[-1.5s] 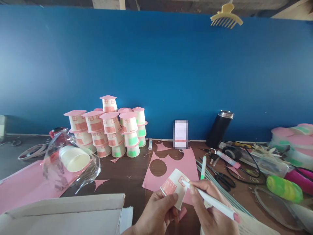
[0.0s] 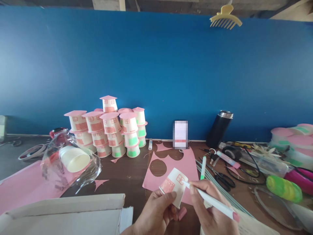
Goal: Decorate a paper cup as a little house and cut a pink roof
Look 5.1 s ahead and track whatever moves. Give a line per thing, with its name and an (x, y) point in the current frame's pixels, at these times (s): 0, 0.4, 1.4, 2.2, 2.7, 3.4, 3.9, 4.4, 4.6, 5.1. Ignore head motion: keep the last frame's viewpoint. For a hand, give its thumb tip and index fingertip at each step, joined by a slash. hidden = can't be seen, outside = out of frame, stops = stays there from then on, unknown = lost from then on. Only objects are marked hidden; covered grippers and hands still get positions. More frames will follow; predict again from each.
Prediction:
white marker with pink end: (210, 199) (210, 199) (211, 200) (214, 201) (199, 186) (194, 189) (199, 188) (198, 189) (212, 191) (215, 201)
left hand: (177, 191)/(177, 202) (177, 191)/(177, 203) (175, 189)/(174, 201) (175, 188)/(174, 198) (175, 189)/(176, 200) (180, 191)/(179, 214) (181, 197)/(186, 202) (165, 183)/(169, 198) (165, 181)/(167, 194) (164, 185)/(166, 190)
right hand: (192, 190)/(191, 189) (192, 189)/(190, 188) (193, 189)/(191, 189) (195, 189)/(193, 186) (186, 183)/(187, 171) (183, 185)/(179, 177) (186, 182)/(182, 172) (187, 185)/(187, 171) (203, 181)/(198, 167) (197, 189)/(193, 181)

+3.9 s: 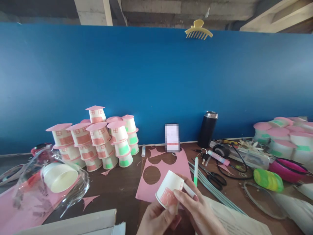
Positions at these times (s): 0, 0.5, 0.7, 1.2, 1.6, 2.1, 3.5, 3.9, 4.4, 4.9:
white paper cup with pink drawings: (169, 189) (165, 194) (163, 192) (164, 192) (164, 194) stops
white marker with pink end: (190, 191) (189, 192) (201, 193) (203, 203) (200, 204) (200, 203) (200, 201) (199, 201) stops
left hand: (172, 204)/(178, 208) (157, 191)/(162, 206) (158, 189)/(160, 203) (157, 193)/(159, 198) (163, 192)/(163, 204) (163, 192)/(165, 209) (164, 193)/(167, 210) stops
right hand: (177, 187)/(173, 176) (178, 190)/(178, 175) (192, 184)/(188, 170) (187, 193)/(183, 185) (183, 195)/(181, 193) stops

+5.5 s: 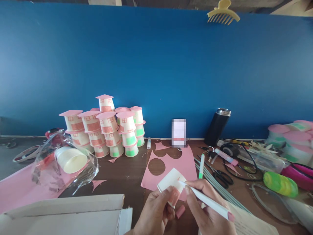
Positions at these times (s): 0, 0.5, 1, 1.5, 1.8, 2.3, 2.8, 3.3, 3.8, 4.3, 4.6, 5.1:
white marker with pink end: (205, 199) (204, 201) (203, 201) (216, 205) (213, 199) (212, 198) stops
left hand: (171, 184)/(172, 198) (171, 185)/(173, 199) (173, 185)/(174, 199) (171, 184)/(172, 197) (170, 183)/(172, 197) (173, 185)/(173, 198) (173, 185)/(173, 196) (173, 185)/(173, 199) (171, 183)/(173, 198) (171, 184)/(171, 196) (170, 184)/(171, 196) (170, 184)/(169, 190)

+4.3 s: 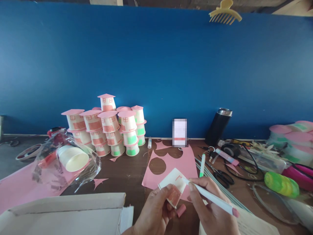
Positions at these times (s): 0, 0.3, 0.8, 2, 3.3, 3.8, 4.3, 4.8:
left hand: (172, 183)/(173, 195) (171, 183)/(172, 195) (172, 183)/(170, 189) (166, 183)/(170, 188) (166, 183)/(168, 190) stops

